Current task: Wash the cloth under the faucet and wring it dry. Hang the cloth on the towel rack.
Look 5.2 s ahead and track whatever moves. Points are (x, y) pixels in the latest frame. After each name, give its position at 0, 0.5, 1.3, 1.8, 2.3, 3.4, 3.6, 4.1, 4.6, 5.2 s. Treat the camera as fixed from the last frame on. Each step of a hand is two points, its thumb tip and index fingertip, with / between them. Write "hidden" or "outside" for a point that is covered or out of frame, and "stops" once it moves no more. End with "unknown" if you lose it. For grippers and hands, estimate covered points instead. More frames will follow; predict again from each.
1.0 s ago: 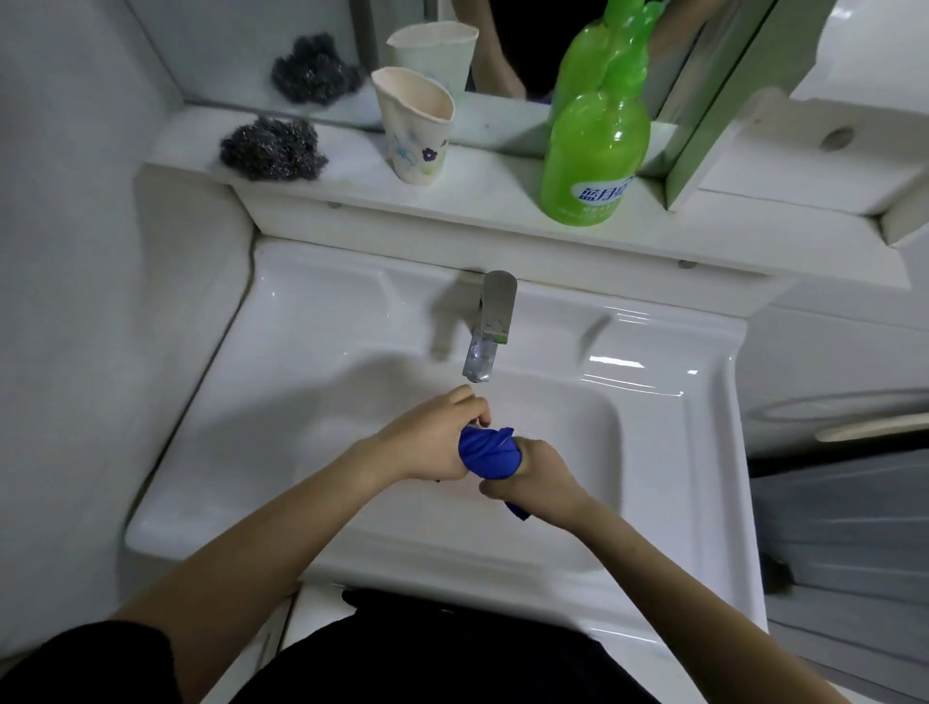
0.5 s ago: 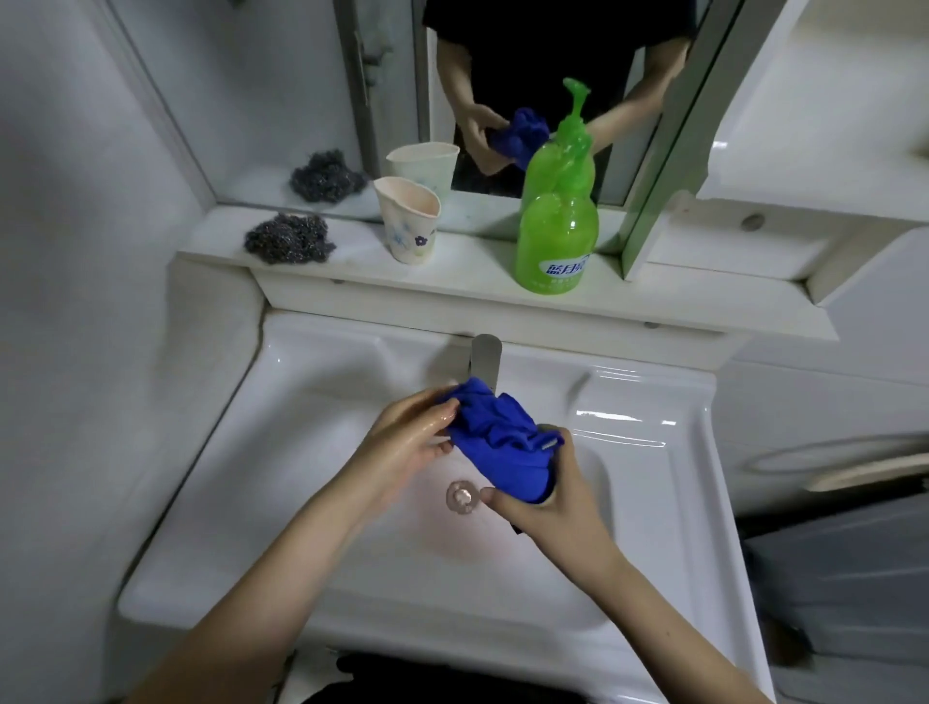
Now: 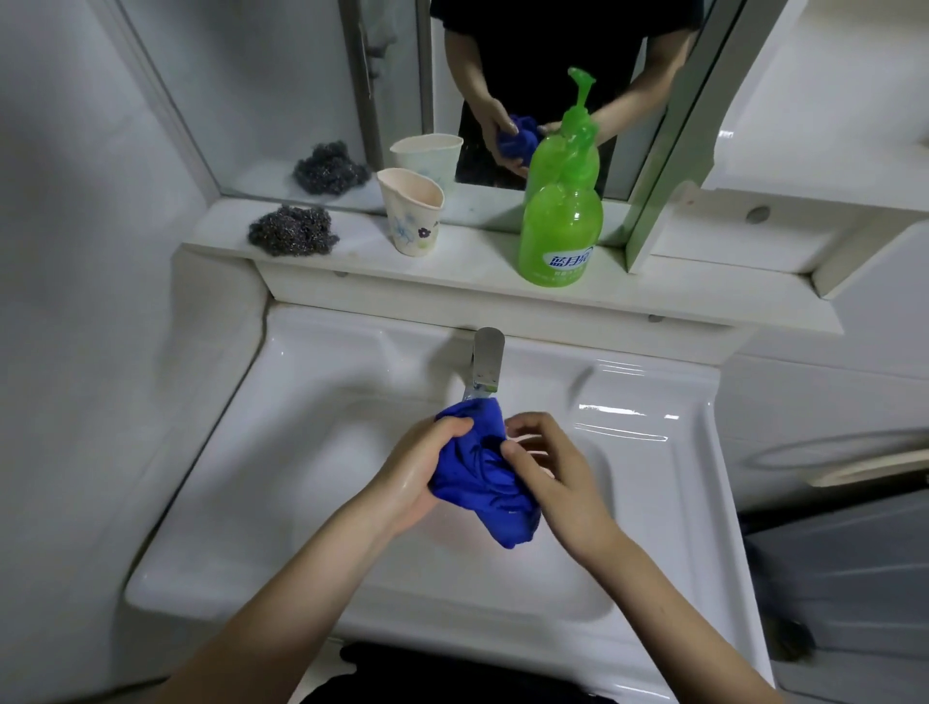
blue cloth: (485, 472) (500, 480) (465, 482) (459, 476) (495, 503) (440, 494) (462, 486) (497, 577) outside outside
left hand: (466, 428)/(489, 427) (468, 428)/(459, 446) (431, 424)/(441, 449) (380, 451)/(378, 459) (493, 496)/(490, 467) (403, 446)/(391, 479) (373, 431)/(381, 435) (329, 558)/(343, 557) (448, 622)/(465, 628) outside
right hand: (503, 444)/(500, 440) (538, 417)/(515, 440) (510, 469)/(509, 489) (557, 455)/(543, 461) (473, 456)/(466, 460) (478, 486)/(495, 517) (492, 472)/(497, 499) (528, 563)/(518, 584) outside outside

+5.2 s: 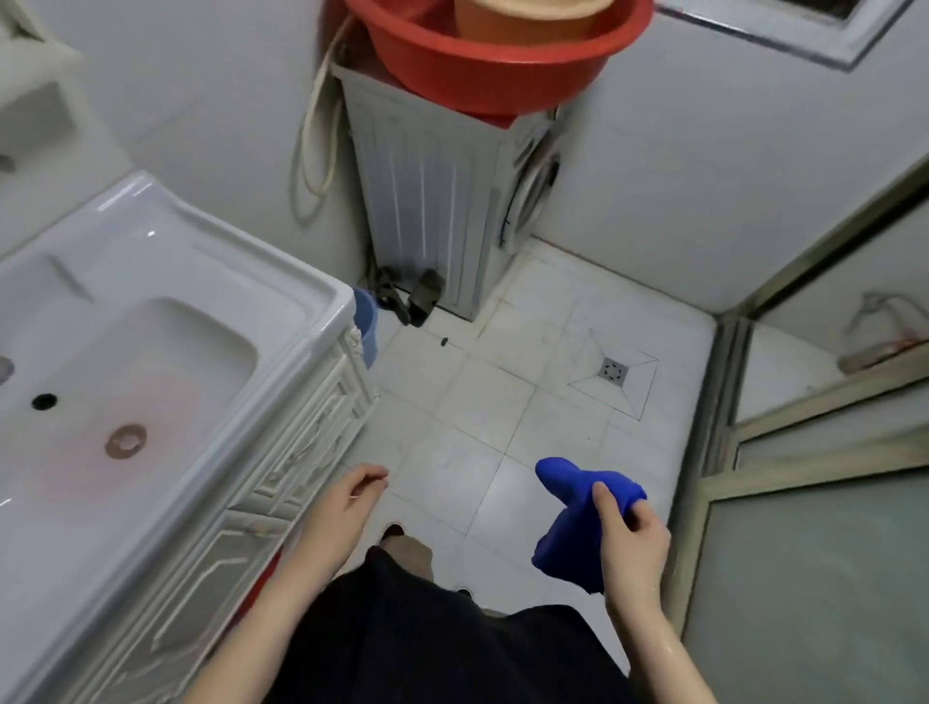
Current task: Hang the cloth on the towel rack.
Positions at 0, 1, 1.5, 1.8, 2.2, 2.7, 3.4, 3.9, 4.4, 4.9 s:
blue cloth: (584, 523) (556, 192) (446, 133) (410, 116) (341, 69) outside outside outside outside outside
left hand: (382, 484)/(394, 476) (426, 228)/(433, 224) (372, 229)/(375, 222) (347, 211)/(352, 199) (274, 113)/(280, 115) outside outside outside outside outside
right hand: (599, 485)/(603, 518) (566, 173)/(581, 196) (445, 117)/(468, 127) (404, 102)/(421, 102) (337, 44)/(356, 62) outside outside outside outside outside

